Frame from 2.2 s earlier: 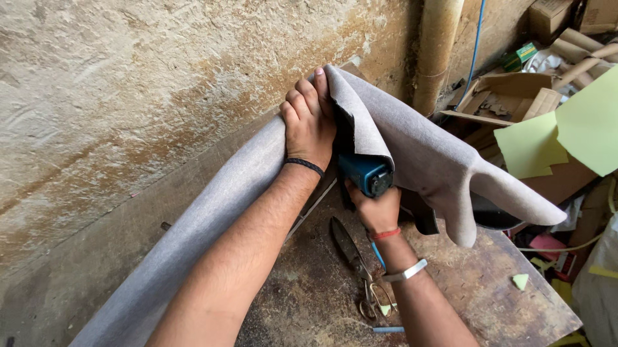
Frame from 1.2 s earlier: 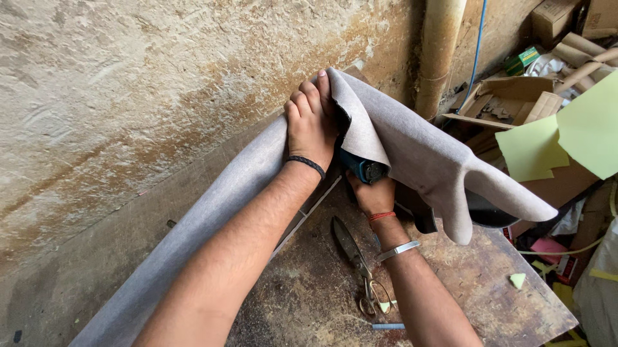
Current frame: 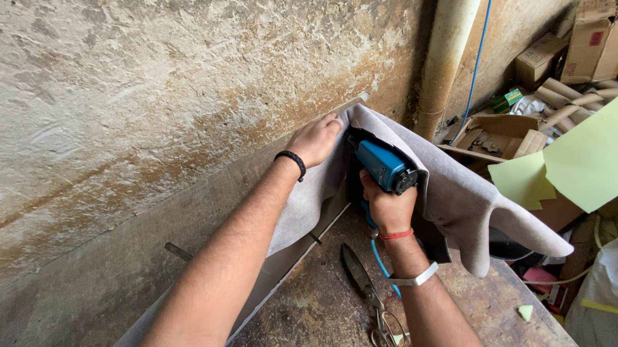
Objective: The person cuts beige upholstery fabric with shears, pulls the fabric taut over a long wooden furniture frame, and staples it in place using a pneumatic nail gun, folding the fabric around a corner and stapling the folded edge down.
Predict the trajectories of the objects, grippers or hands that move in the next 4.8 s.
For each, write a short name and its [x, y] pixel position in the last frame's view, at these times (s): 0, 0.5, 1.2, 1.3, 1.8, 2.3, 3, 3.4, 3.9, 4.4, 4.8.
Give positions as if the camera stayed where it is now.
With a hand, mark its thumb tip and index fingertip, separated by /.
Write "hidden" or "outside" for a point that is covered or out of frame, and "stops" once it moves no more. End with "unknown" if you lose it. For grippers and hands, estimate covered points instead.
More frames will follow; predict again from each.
blue pneumatic staple gun: [380, 171] [395, 259] [397, 270] [397, 270] [397, 270] [394, 253] [353, 222] [347, 238] [326, 253] [310, 264] [309, 268]
beige-grey upholstery fabric: [335, 154] [330, 165] [338, 159] [342, 160] [341, 151] [334, 153] [329, 152] [331, 151] [330, 153] [323, 164] [322, 171]
left hand: [341, 122]/[334, 110] [277, 171]/[286, 187] [309, 181]/[314, 148] [317, 189]/[330, 146] [322, 187]/[336, 158] [311, 186]/[330, 158] [303, 189]/[323, 161] [301, 191]/[321, 163] [299, 193]/[321, 165] [262, 215]/[295, 193] [266, 232]/[294, 196]
right hand: [363, 172]/[368, 177] [383, 268]/[386, 240] [342, 186]/[337, 194] [340, 184]/[336, 191] [330, 197]/[332, 204] [387, 262]/[407, 235] [344, 222]/[344, 219] [332, 238]/[332, 236] [313, 256]/[314, 257] [302, 273]/[306, 265] [301, 281]/[305, 270]

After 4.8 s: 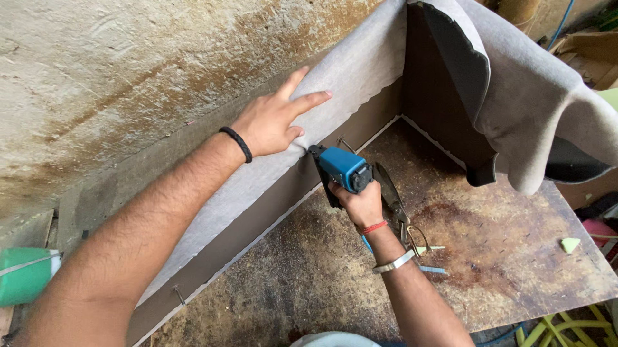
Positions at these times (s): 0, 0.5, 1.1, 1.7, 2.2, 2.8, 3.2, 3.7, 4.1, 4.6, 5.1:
blue pneumatic staple gun: [341, 173] [342, 177] [340, 175] [401, 124] [409, 131] [462, 225] stops
beige-grey upholstery fabric: [364, 67] [359, 71] [359, 69] [363, 57] [366, 60] [372, 66] [379, 63] [380, 58] [392, 56] [393, 55] [421, 65]
left hand: [301, 132]/[331, 94] [299, 126]/[329, 99] [300, 127]/[328, 101] [300, 126]/[325, 100] [301, 125]/[325, 99] [327, 106]/[328, 63] [417, 6]/outside [422, 16]/[440, 5] [428, 14]/[439, 5] [428, 11]/outside outside
right hand: [332, 187]/[337, 179] [334, 191]/[340, 178] [333, 185]/[337, 171] [396, 119]/[387, 123] [401, 127]/[400, 135] [445, 235]/[455, 213] [460, 51]/[498, 9] [421, 43]/[420, 35] [412, 30]/[445, 10] [422, 34]/[440, 14] [429, 43]/[419, 30]

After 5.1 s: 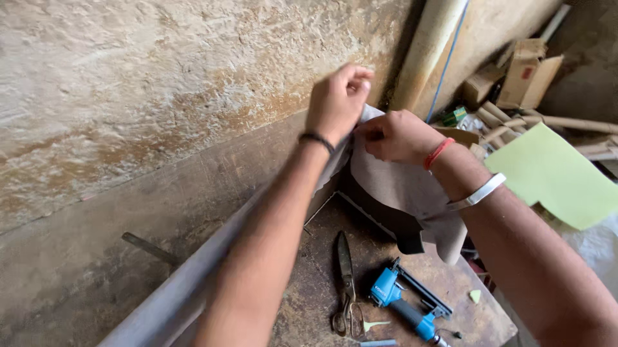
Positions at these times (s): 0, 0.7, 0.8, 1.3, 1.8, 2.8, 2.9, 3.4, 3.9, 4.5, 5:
beige-grey upholstery fabric: [365, 162] [321, 163] [321, 161] [324, 158] [327, 161] [316, 164] [317, 163] [319, 163] [310, 164] [318, 160] [314, 159]
left hand: [363, 85]/[366, 80] [350, 125]/[352, 137] [354, 125]/[356, 138] [361, 140]/[362, 154] [373, 133]/[366, 140] [359, 150]/[355, 165] [357, 147]/[354, 161] [354, 143]/[352, 145] [350, 146]/[348, 150] [350, 159]/[341, 168] [342, 164]/[336, 176]
right hand: [371, 147]/[360, 135] [381, 134]/[373, 136] [382, 134]/[374, 134] [375, 109]/[362, 105] [369, 124]/[366, 125] [359, 136]/[349, 110] [358, 137]/[347, 109] [362, 133]/[352, 105] [354, 139]/[342, 105] [356, 125]/[348, 124] [346, 116]/[345, 112]

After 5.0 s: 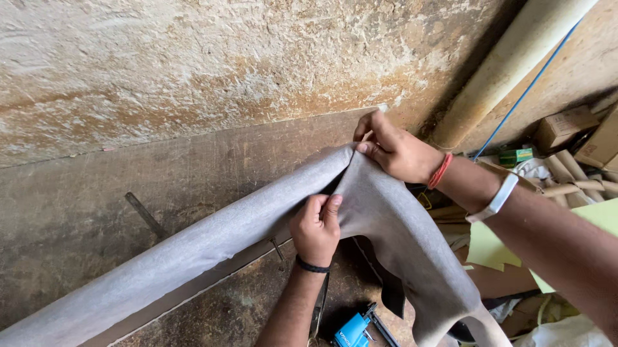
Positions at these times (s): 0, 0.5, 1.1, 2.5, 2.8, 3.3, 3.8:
blue pneumatic staple gun: [359, 334] [359, 334] [359, 334] [325, 270] [323, 217] [334, 208] [336, 211]
beige-grey upholstery fabric: [309, 181] [307, 180] [320, 184] [380, 189] [388, 187] stops
left hand: [338, 195]/[331, 204] [347, 186]/[340, 190] [356, 161]/[383, 124] [372, 160]/[386, 144] [371, 160]/[386, 145] [370, 162]/[387, 146] [385, 150]/[391, 143]
right hand: [356, 144]/[358, 137] [356, 173]/[381, 151] [376, 146]/[392, 133] [321, 297]/[344, 262] [321, 225]/[348, 204] [331, 220]/[357, 202] [331, 221]/[356, 200]

